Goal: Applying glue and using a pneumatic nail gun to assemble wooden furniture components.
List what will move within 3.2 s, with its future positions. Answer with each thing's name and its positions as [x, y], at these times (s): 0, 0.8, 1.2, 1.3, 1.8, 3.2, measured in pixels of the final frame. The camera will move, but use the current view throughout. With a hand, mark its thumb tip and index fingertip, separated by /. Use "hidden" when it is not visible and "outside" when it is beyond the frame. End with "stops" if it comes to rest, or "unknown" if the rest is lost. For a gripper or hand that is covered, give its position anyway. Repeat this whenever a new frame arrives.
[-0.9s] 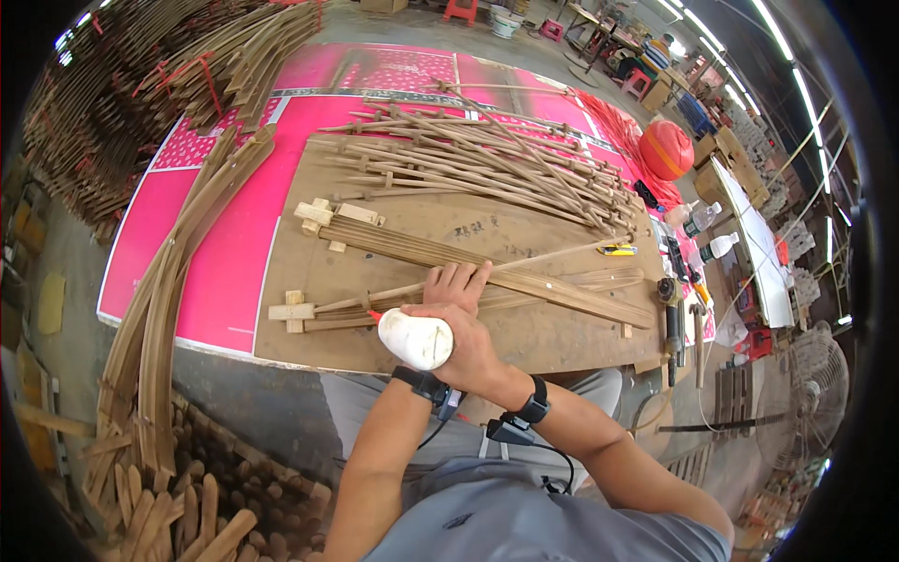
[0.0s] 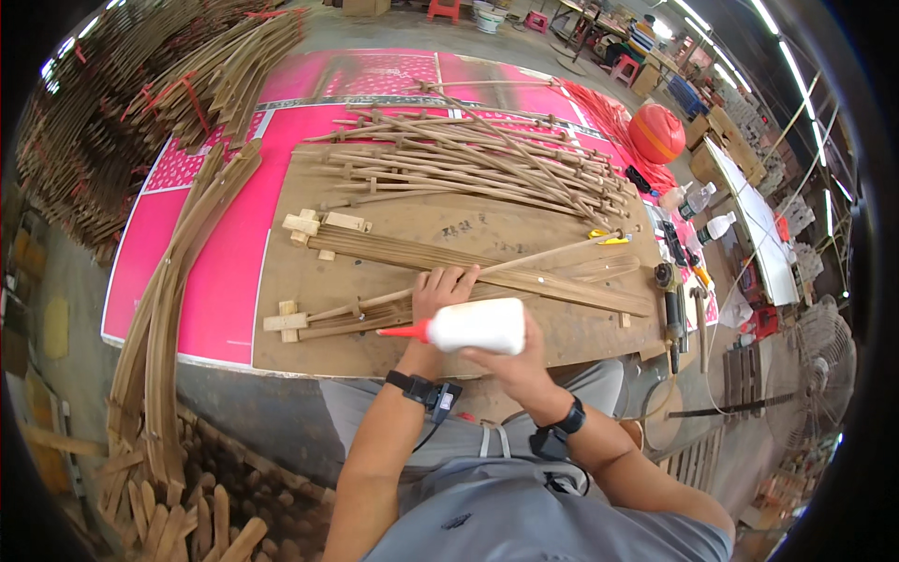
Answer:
white glue bottle with red nozzle: [471, 327] [551, 331] stops
long thin wooden rod with small blocks: [468, 275] [512, 289] [508, 281] [506, 278] [500, 279] [481, 290]
left hand: [472, 295]/[477, 268] [446, 304]/[464, 290] [436, 297]/[446, 285] [435, 293]/[445, 282] [434, 296]/[447, 282] [450, 301]/[462, 288]
right hand: [468, 346]/[483, 307] [549, 329]/[519, 335] [542, 344]/[509, 355] [547, 348]/[517, 360] [566, 358]/[543, 366] [624, 330]/[611, 330]

